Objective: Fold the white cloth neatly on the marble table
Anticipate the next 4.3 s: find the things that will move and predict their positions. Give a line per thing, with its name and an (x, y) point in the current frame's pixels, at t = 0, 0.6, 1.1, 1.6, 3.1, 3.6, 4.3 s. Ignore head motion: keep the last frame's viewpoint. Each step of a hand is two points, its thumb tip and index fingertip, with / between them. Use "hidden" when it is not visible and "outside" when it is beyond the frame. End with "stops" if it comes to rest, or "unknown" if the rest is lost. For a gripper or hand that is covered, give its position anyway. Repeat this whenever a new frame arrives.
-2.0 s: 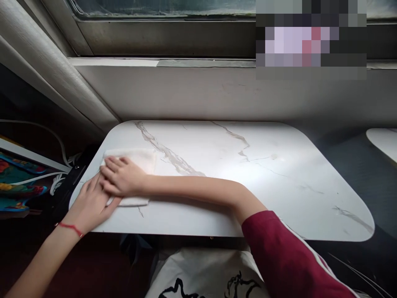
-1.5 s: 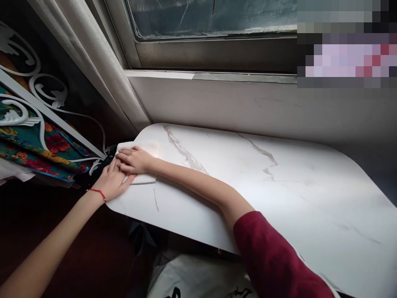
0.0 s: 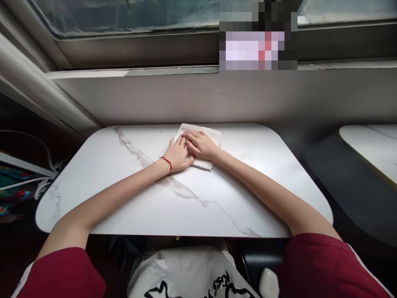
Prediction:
folded white cloth: (196, 146) (212, 167) (219, 139) (239, 161) (262, 158) (270, 181) (190, 143)
left hand: (192, 157)/(189, 145) (212, 182)/(207, 162) (220, 147)/(218, 133) (241, 175)/(236, 154) (259, 171)/(259, 151) (261, 196)/(266, 172) (191, 154)/(190, 138)
right hand: (185, 143)/(180, 138) (205, 164)/(197, 153) (216, 133)/(210, 128) (240, 162)/(229, 148) (261, 160)/(254, 145) (260, 183)/(258, 162) (190, 148)/(186, 134)

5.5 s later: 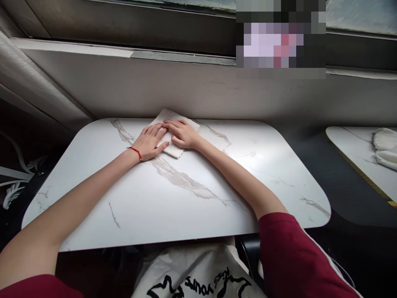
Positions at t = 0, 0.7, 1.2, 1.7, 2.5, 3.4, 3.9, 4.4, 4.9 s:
folded white cloth: (172, 132) (176, 192) (162, 169) (136, 136) (82, 197) (158, 147) (170, 191) (179, 142) (189, 129)
left hand: (168, 144)/(169, 131) (179, 218)/(174, 184) (157, 181)/(157, 163) (131, 144)/(131, 132) (79, 216)/(77, 189) (160, 159)/(154, 144) (169, 212)/(165, 183) (181, 158)/(177, 141) (190, 139)/(188, 125)
right hand: (172, 138)/(162, 127) (182, 198)/(166, 181) (162, 176)/(151, 162) (136, 141)/(128, 132) (72, 217)/(70, 191) (158, 152)/(150, 143) (165, 208)/(156, 183) (177, 153)/(169, 141) (190, 133)/(182, 124)

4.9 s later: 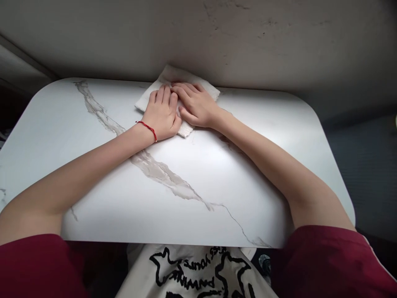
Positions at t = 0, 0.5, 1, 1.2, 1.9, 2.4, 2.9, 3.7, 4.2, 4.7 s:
folded white cloth: (177, 100) (177, 102) (185, 149) (192, 184) (205, 147) (216, 106) (216, 106) (231, 140) (258, 189) (289, 130)
left hand: (178, 116)/(178, 95) (178, 117)/(179, 95) (182, 169)/(183, 144) (187, 206)/(195, 176) (202, 164)/(205, 138) (212, 121)/(212, 102) (211, 122)/(213, 99) (227, 158)/(228, 134) (249, 212)/(255, 180) (282, 148)/(287, 122)
right hand: (176, 107)/(168, 91) (177, 109)/(167, 92) (182, 160)/(179, 142) (191, 193)/(189, 175) (206, 145)/(210, 153) (210, 105)/(208, 101) (210, 108)/(207, 96) (228, 152)/(221, 128) (252, 202)/(251, 173) (286, 132)/(277, 117)

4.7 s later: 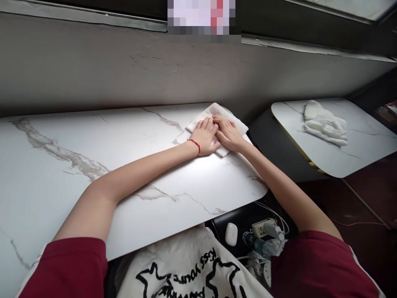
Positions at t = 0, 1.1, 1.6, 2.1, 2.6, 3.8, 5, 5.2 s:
folded white cloth: (218, 129) (212, 123) (226, 160) (212, 161) (173, 133) (183, 186) (138, 128) (140, 132)
left hand: (218, 142)/(216, 124) (209, 135)/(209, 119) (221, 173)/(222, 153) (208, 177)/(209, 155) (171, 148)/(171, 129) (176, 204)/(180, 177) (138, 142)/(136, 126) (137, 145)/(137, 131)
right hand: (216, 131)/(209, 122) (209, 126)/(204, 117) (222, 163)/(218, 147) (207, 165)/(203, 147) (170, 138)/(165, 126) (180, 179)/(186, 189) (134, 130)/(129, 122) (138, 133)/(138, 131)

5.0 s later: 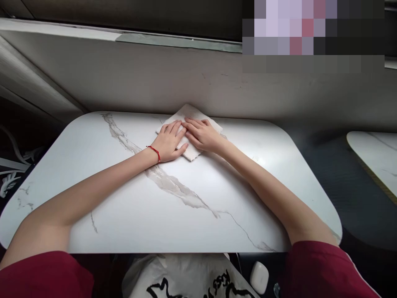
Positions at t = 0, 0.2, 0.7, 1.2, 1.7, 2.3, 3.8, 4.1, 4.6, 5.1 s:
folded white cloth: (189, 132) (191, 135) (199, 219) (178, 199) (145, 141) (135, 132) (87, 156) (121, 132) (127, 156) (134, 204)
left hand: (187, 144)/(187, 129) (187, 147)/(188, 134) (197, 202)/(195, 195) (181, 191)/(178, 186) (140, 155)/(141, 140) (126, 142)/(127, 133) (66, 140)/(66, 140) (105, 116)/(103, 116) (122, 140)/(116, 144) unknown
right hand: (188, 133)/(183, 125) (190, 137)/(188, 135) (205, 196)/(209, 198) (185, 205)/(189, 198) (149, 141)/(137, 136) (135, 133)/(127, 131) (78, 169)/(75, 160) (112, 138)/(110, 136) (126, 168)/(119, 159) (134, 222)/(126, 208)

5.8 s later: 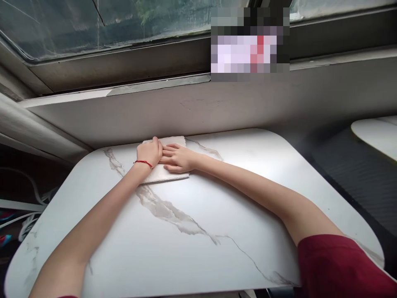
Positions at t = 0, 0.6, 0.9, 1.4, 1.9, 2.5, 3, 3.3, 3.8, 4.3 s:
folded white cloth: (164, 160) (166, 162) (167, 162) (182, 219) (192, 216) (191, 155) (195, 157) (212, 189) (225, 201) (208, 150)
left hand: (158, 144)/(155, 145) (162, 144)/(160, 146) (162, 144)/(159, 145) (188, 202)/(180, 195) (197, 191)/(193, 189) (189, 139)/(186, 137) (193, 144)/(187, 141) (215, 170)/(207, 164) (231, 183)/(222, 173) (201, 134)/(198, 134)
right hand: (163, 167)/(156, 164) (166, 167)/(157, 166) (165, 167)/(158, 165) (177, 235)/(171, 219) (180, 224)/(185, 214) (180, 162)/(178, 154) (185, 165)/(182, 155) (205, 201)/(197, 186) (217, 218)/(211, 203) (197, 154)/(195, 150)

